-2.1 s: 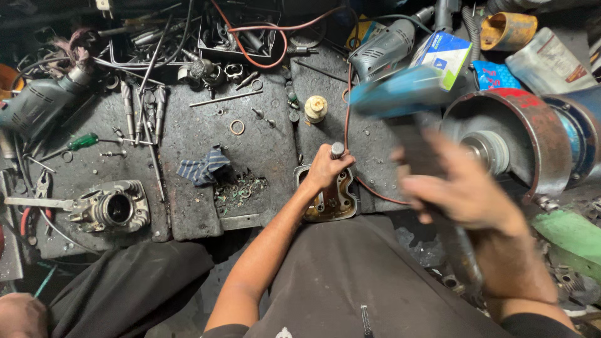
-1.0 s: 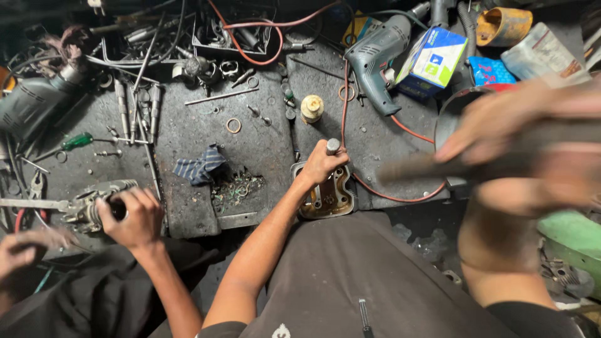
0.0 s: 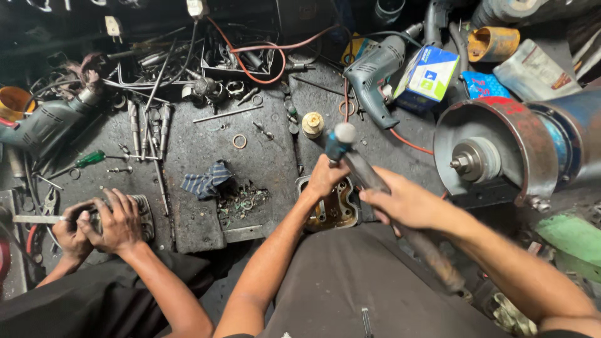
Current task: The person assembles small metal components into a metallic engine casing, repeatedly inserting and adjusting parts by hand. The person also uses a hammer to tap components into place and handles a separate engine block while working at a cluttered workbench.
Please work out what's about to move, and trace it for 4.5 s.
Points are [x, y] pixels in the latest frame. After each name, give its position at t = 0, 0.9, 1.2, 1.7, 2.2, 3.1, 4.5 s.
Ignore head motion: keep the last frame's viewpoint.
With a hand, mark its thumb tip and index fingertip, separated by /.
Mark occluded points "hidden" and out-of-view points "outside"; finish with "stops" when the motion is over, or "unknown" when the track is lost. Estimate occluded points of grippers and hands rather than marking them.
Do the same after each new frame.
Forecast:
blue-headed hammer: [385, 197] [395, 202] [513, 197] [396, 199] [517, 143] [486, 122] [502, 207]
left hand: [348, 167]/[342, 172] [347, 167]/[347, 151] [350, 170]/[339, 176] [349, 173]/[348, 165] [349, 170]/[339, 175] [348, 167]/[336, 173] [348, 171]/[341, 175]
right hand: [359, 195]/[353, 183] [371, 192]/[368, 195] [502, 208]/[475, 182] [379, 194]/[378, 200] [506, 176]/[497, 158] [434, 169]/[426, 158] [530, 239]/[497, 203]

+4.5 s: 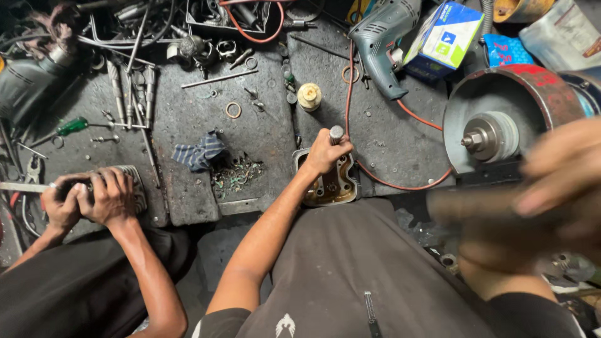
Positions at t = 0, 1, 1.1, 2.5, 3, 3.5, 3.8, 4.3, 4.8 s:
blue-headed hammer: [535, 207] outside [486, 92] [411, 180] [399, 172] [95, 151] stops
metal engine cylinder head: [326, 178] [326, 178] [326, 178] [326, 178] [326, 178] [323, 174] [330, 183] [337, 206] [326, 189]
steel punch: [335, 136] [337, 138] [336, 138] [276, 115] [191, 129] [177, 122] stops
left hand: [349, 145]/[341, 149] [349, 142]/[336, 147] [348, 141]/[335, 148] [299, 106]/[300, 118] [206, 133]/[191, 120] [290, 151]/[303, 140] [276, 148]/[295, 139] [271, 183]/[304, 165] [304, 166]/[299, 156]
right hand: [558, 240]/[524, 198] [550, 154]/[555, 104] [444, 142]/[436, 117] [400, 183]/[392, 172] [403, 185]/[416, 165] [343, 162]/[343, 130] [362, 165]/[359, 128] [399, 180]/[372, 137] [362, 169]/[347, 140]

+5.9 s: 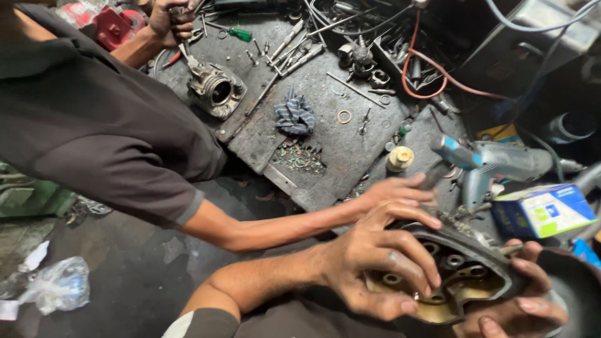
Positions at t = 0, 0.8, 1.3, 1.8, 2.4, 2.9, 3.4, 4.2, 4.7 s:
metal engine cylinder head: [441, 272] [361, 209] [358, 202] [339, 168] hidden hidden [357, 203] [368, 200] [368, 200]
left hand: [406, 301]/[415, 288] [357, 191]/[359, 179] outside outside outside outside outside [434, 160]/[454, 155] [438, 216]/[457, 192]
right hand: [485, 307]/[526, 300] [382, 207]/[391, 195] [383, 191]/[396, 184] [144, 21]/[152, 15] [157, 16]/[158, 8] [271, 76]/[274, 66] [390, 205]/[404, 200] [434, 210]/[429, 196] [476, 234]/[463, 204]

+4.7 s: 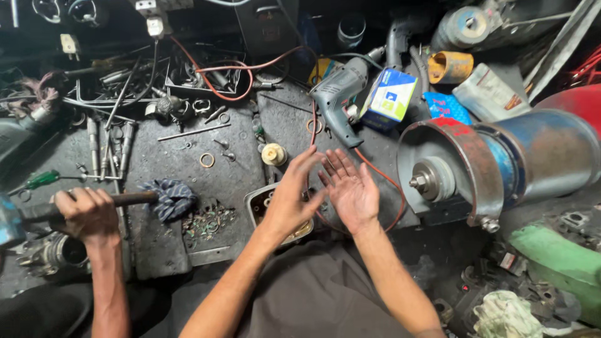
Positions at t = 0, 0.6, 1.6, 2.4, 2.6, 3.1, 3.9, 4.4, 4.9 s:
left hand: [323, 187]/[317, 160] [342, 168]/[338, 161] [274, 199]/[267, 178] [274, 202]/[261, 186] [275, 201]/[261, 186] [275, 201]/[261, 185] [278, 202]/[261, 186] [277, 203]/[261, 187] [254, 198]/[241, 178]
right hand: [363, 163]/[337, 152] [369, 157]/[360, 143] [296, 189]/[290, 182] [287, 199]/[282, 193] [286, 199]/[282, 193] [284, 200]/[281, 193] [285, 201]/[284, 194] [285, 201]/[283, 194] [278, 202]/[282, 194]

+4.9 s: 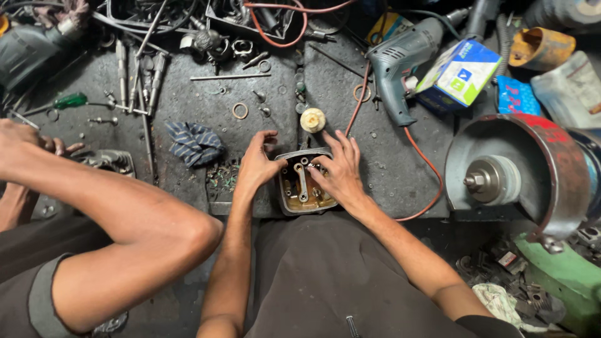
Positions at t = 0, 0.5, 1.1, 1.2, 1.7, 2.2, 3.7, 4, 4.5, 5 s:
metal engine cylinder head: [307, 181] [308, 182] [308, 182] [308, 182] [310, 183] [308, 182] [316, 200] [308, 215] [306, 208] [307, 205]
small steel engine valve: [265, 111] [264, 112] [315, 174] [312, 177] [325, 154] [313, 160] [369, 173] [332, 201] [317, 208] [318, 219]
left hand: [284, 161]/[273, 137] [271, 119]/[261, 107] [308, 184]/[316, 173] [312, 185]/[313, 175] [284, 158]/[285, 149] [287, 157]/[289, 150] [320, 227]/[309, 221] [307, 250]/[308, 245] [315, 248]/[301, 238] [312, 231]/[297, 219]
right hand: [310, 170]/[316, 163] [381, 135]/[382, 129] [330, 165]/[321, 152] [327, 159]/[319, 147] [329, 149]/[335, 149] [314, 160]/[319, 158] [377, 160]/[384, 148] [340, 190]/[344, 185] [322, 204]/[330, 201] [328, 225]/[321, 211]

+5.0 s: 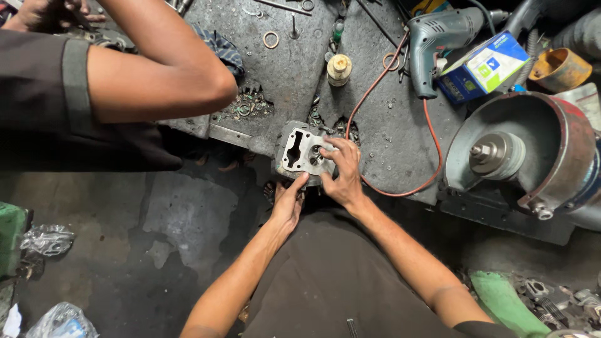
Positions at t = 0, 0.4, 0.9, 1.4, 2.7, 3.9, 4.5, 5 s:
metal engine cylinder head: [306, 156] [307, 155] [306, 155] [306, 155] [332, 140] stops
left hand: [305, 177]/[292, 167] [307, 177]/[292, 162] [306, 176]/[292, 161] [306, 177]/[286, 164] [321, 165]/[338, 119] [328, 163]/[343, 116] [337, 169]/[342, 117] [338, 166]/[343, 118]
right hand: [326, 170]/[324, 152] [319, 176]/[319, 158] [318, 173]/[319, 160] [321, 175]/[325, 154] [345, 117]/[348, 100] [349, 116]/[346, 109] [347, 115]/[341, 107] [349, 108]/[346, 105]

